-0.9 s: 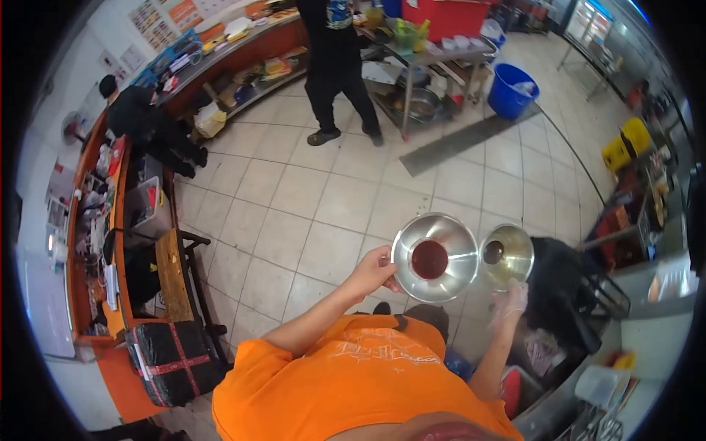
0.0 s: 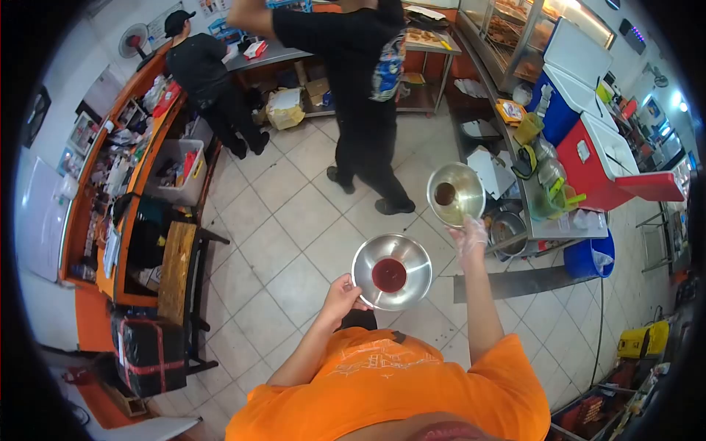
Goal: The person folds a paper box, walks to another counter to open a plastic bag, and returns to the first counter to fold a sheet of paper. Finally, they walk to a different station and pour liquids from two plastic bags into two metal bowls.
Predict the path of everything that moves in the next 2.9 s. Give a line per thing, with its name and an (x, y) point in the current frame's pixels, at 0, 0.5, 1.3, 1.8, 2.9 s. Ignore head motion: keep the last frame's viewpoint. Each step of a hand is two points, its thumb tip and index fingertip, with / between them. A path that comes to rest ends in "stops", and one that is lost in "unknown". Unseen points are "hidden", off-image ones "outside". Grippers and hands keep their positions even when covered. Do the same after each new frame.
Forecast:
metal bowl with red sauce: (392, 272) (403, 134) (361, 40) (335, 41) hidden
metal bowl with dark brown sauce: (456, 195) (460, 161) (402, 45) (384, 36) (385, 35)
left hand: (362, 287)/(365, 282) (379, 141)/(381, 141) (353, 47)/(352, 47) (332, 46)/(332, 48) (432, 66)/(433, 72)
right hand: (468, 218)/(470, 216) (465, 173)/(466, 175) (410, 47)/(411, 50) (393, 36)/(393, 40) (459, 116)/(461, 117)

